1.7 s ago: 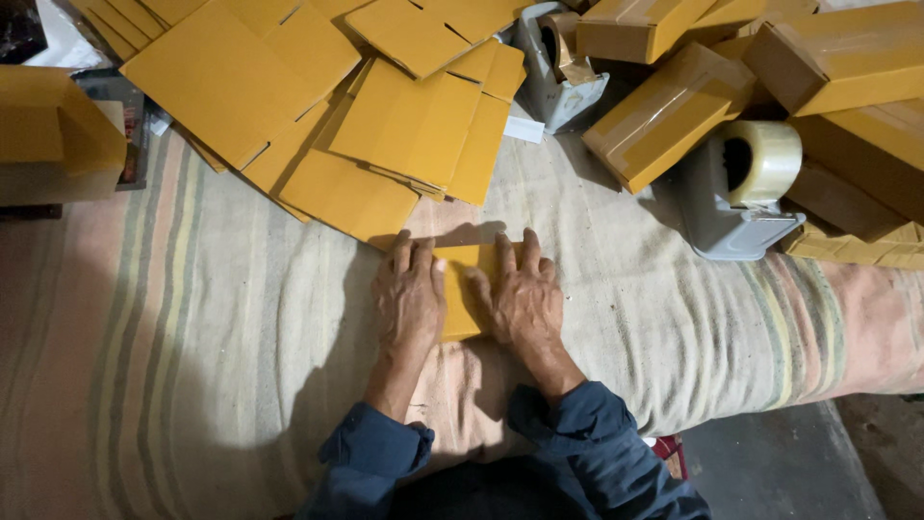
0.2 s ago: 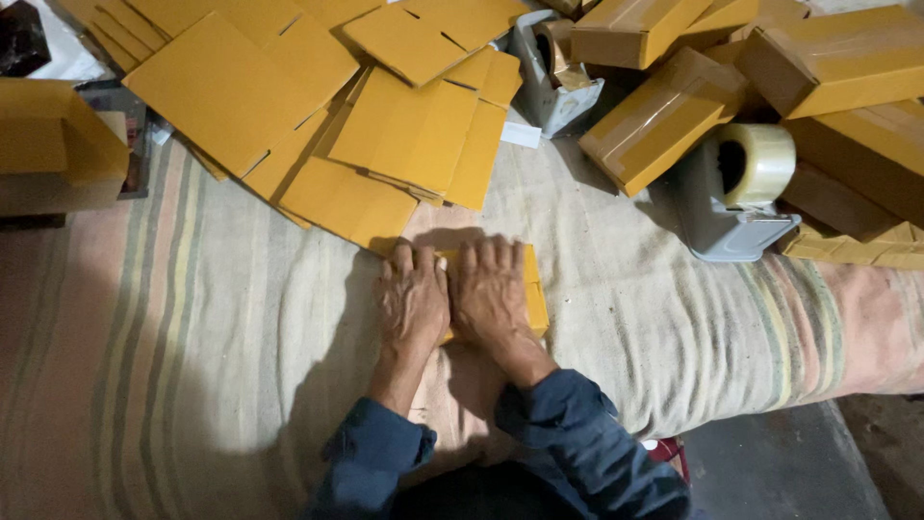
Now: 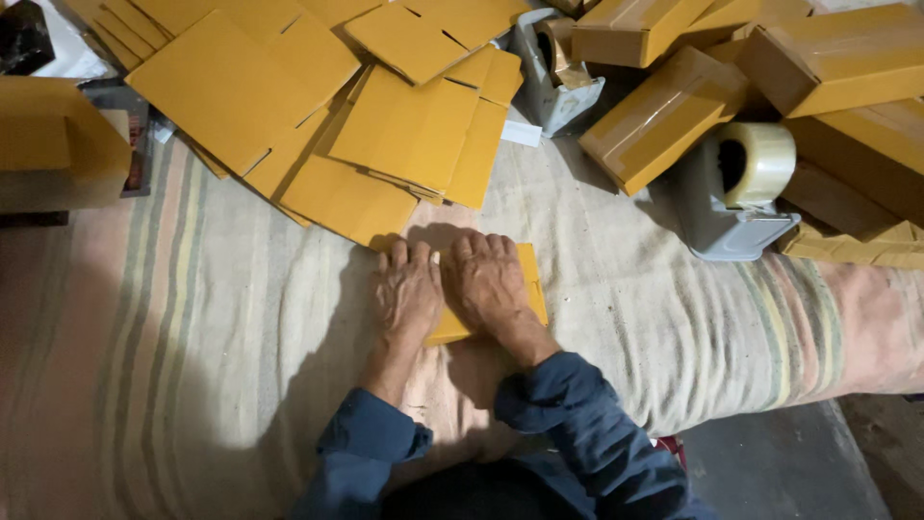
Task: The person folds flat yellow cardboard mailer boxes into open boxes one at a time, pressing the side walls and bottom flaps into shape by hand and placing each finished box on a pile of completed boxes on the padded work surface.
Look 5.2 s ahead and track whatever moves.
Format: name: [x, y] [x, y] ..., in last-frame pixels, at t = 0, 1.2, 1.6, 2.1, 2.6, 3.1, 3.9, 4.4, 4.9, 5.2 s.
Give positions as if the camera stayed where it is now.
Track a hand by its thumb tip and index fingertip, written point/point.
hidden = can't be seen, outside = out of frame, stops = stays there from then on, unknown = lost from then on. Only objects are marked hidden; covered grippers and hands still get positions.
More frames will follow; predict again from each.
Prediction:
left hand: [434, 260]/[423, 254] [454, 348]/[438, 280] [441, 349]/[440, 268] [446, 292]/[398, 242] [382, 245]/[394, 235] [436, 271]/[419, 245] [467, 279]/[447, 245] [444, 272]/[428, 259] [446, 263]/[439, 259] [449, 271]/[447, 254]
right hand: [452, 265]/[466, 243] [467, 340]/[488, 263] [479, 341]/[485, 267] [508, 283]/[533, 228] [491, 238]/[504, 240] [483, 262]/[503, 218] [481, 276]/[501, 237] [448, 276]/[464, 247] [465, 263]/[472, 261] [481, 287]/[508, 255]

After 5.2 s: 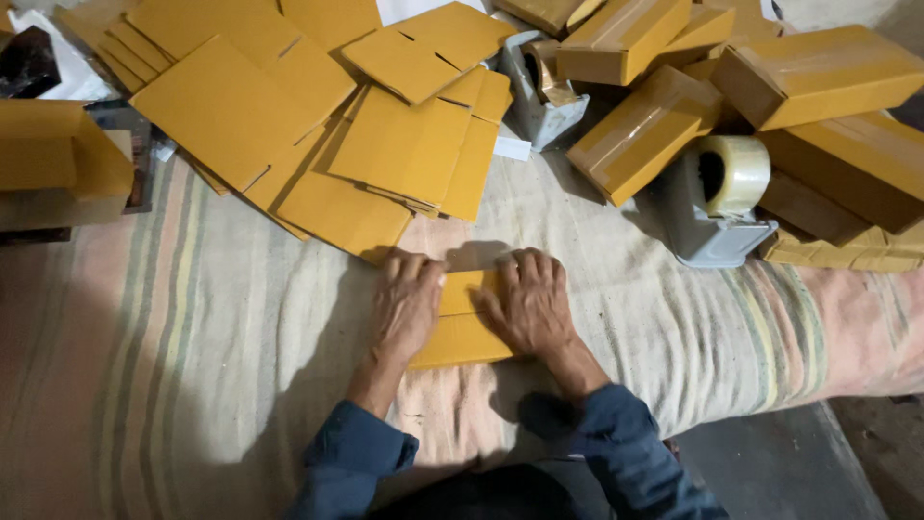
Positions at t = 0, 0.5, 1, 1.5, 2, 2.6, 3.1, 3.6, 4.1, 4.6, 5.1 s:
left hand: [444, 282]/[442, 265] [457, 373]/[442, 291] [459, 293]/[437, 259] [445, 296]/[422, 257] [450, 297]/[423, 265] [444, 296]/[422, 261] [439, 293]/[394, 258] [436, 310]/[382, 279] [434, 307]/[383, 270] [434, 289]/[386, 262] [432, 295]/[383, 261]
right hand: [476, 297]/[501, 266] [472, 373]/[473, 276] [471, 302]/[488, 258] [450, 301]/[464, 257] [465, 299]/[480, 255] [474, 295]/[490, 257] [490, 287]/[528, 248] [486, 301]/[526, 258] [498, 297]/[535, 247] [482, 286]/[538, 243] [480, 287]/[539, 238]

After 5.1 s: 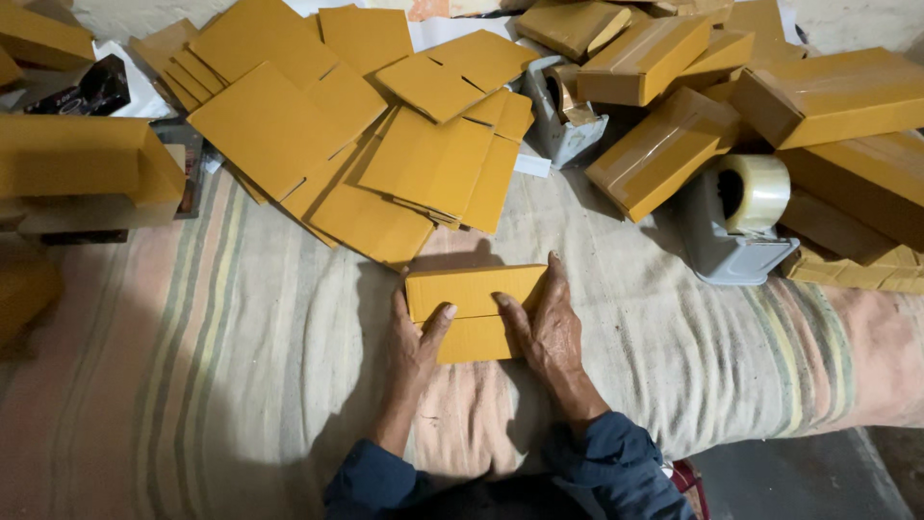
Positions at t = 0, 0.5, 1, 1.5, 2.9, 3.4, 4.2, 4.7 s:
yellow cardboard mailer box: [455, 72] [455, 72] [455, 72] [455, 72] [453, 64] [377, 199] [457, 346] [425, 324]
flat yellow cardboard box blank: [445, 163] [445, 163] [445, 163] [445, 163] [445, 163] [445, 163] [445, 163] [403, 138]
left hand: [451, 305]/[405, 271] [454, 304]/[406, 274] [460, 304]/[415, 282] [431, 319]/[414, 289] [421, 112]/[415, 91] [229, 230]/[239, 231] [334, 352]/[348, 342] [302, 366]/[316, 345]
right hand: [498, 298]/[558, 253] [490, 307]/[559, 260] [483, 301]/[560, 261] [567, 305]/[560, 276] [503, 336]/[502, 337] [547, 313]/[557, 283] [541, 286]/[555, 235] [477, 213]/[477, 174]

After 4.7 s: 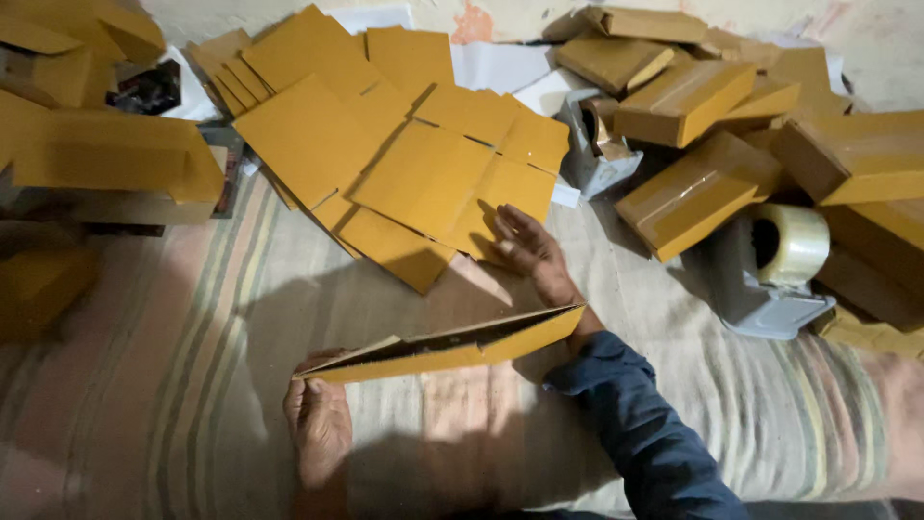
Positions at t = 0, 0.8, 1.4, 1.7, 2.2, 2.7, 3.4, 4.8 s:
yellow cardboard mailer box: [440, 347] [493, 323] [488, 313] [494, 316] [490, 317] [487, 322] [480, 323] [488, 325]
left hand: [313, 375]/[330, 356] [368, 353]/[397, 316] [388, 372]/[390, 297] [435, 356]/[428, 291] [434, 332]/[446, 313] [442, 328]/[416, 250] [443, 336]/[428, 299] [453, 287]/[449, 277]
right hand: [501, 238]/[504, 199] [616, 295]/[567, 273] [623, 318]/[596, 274] [562, 350]/[567, 279] [533, 341]/[536, 320] [547, 324]/[585, 271] [494, 314]/[530, 269] [467, 286]/[473, 277]

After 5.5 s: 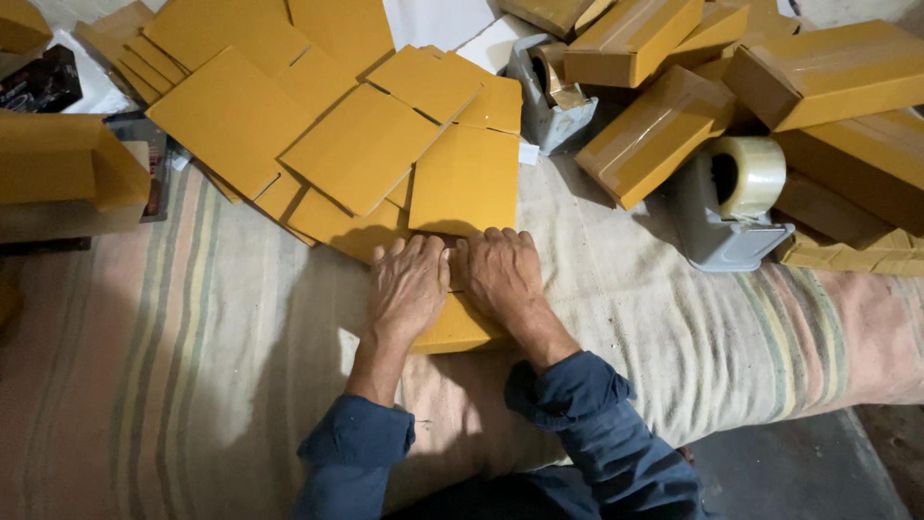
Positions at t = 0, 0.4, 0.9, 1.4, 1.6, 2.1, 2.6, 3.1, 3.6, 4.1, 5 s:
left hand: [444, 257]/[435, 258] [440, 262]/[438, 255] [450, 259]/[456, 247] [448, 255]/[443, 248] [454, 247]/[442, 259] [453, 249]/[442, 260] [449, 251]/[440, 258] [447, 259]/[439, 261] [448, 259]/[440, 261] [455, 277]/[445, 233] [425, 340]/[436, 267]
right hand: [460, 253]/[476, 249] [465, 248]/[477, 251] [473, 249]/[478, 249] [462, 255]/[467, 246] [467, 248]/[484, 251] [461, 249]/[478, 253] [457, 253]/[471, 252] [459, 252]/[472, 253] [459, 252]/[472, 253] [463, 254]/[470, 238] [504, 315]/[475, 252]

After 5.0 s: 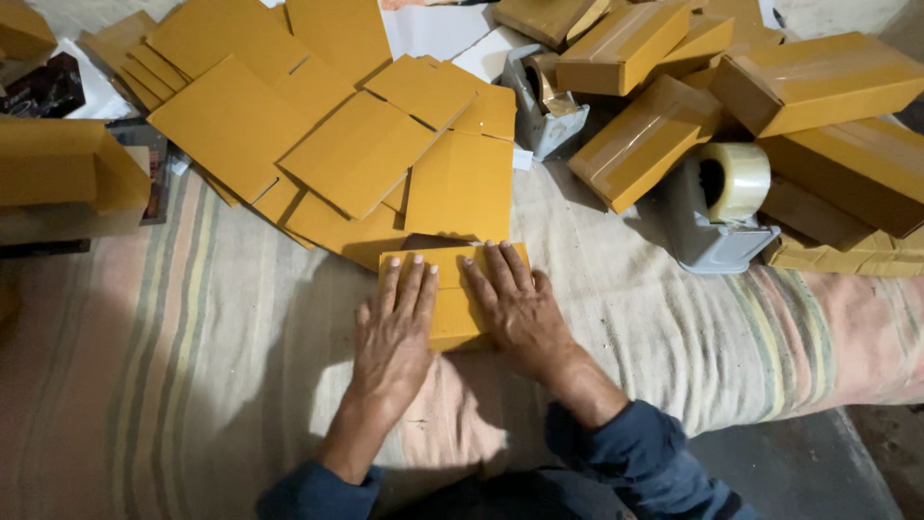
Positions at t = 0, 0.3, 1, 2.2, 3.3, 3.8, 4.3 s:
left hand: [421, 342]/[431, 270] [442, 314]/[448, 258] [437, 352]/[411, 267] [421, 277]/[411, 243] [463, 272]/[432, 229] [437, 357]/[432, 272] [436, 350]/[424, 272]
right hand: [499, 318]/[470, 255] [474, 304]/[469, 257] [509, 311]/[506, 255] [463, 311]/[489, 255] [481, 354]/[504, 252] [509, 344]/[508, 257] [472, 336]/[482, 264]

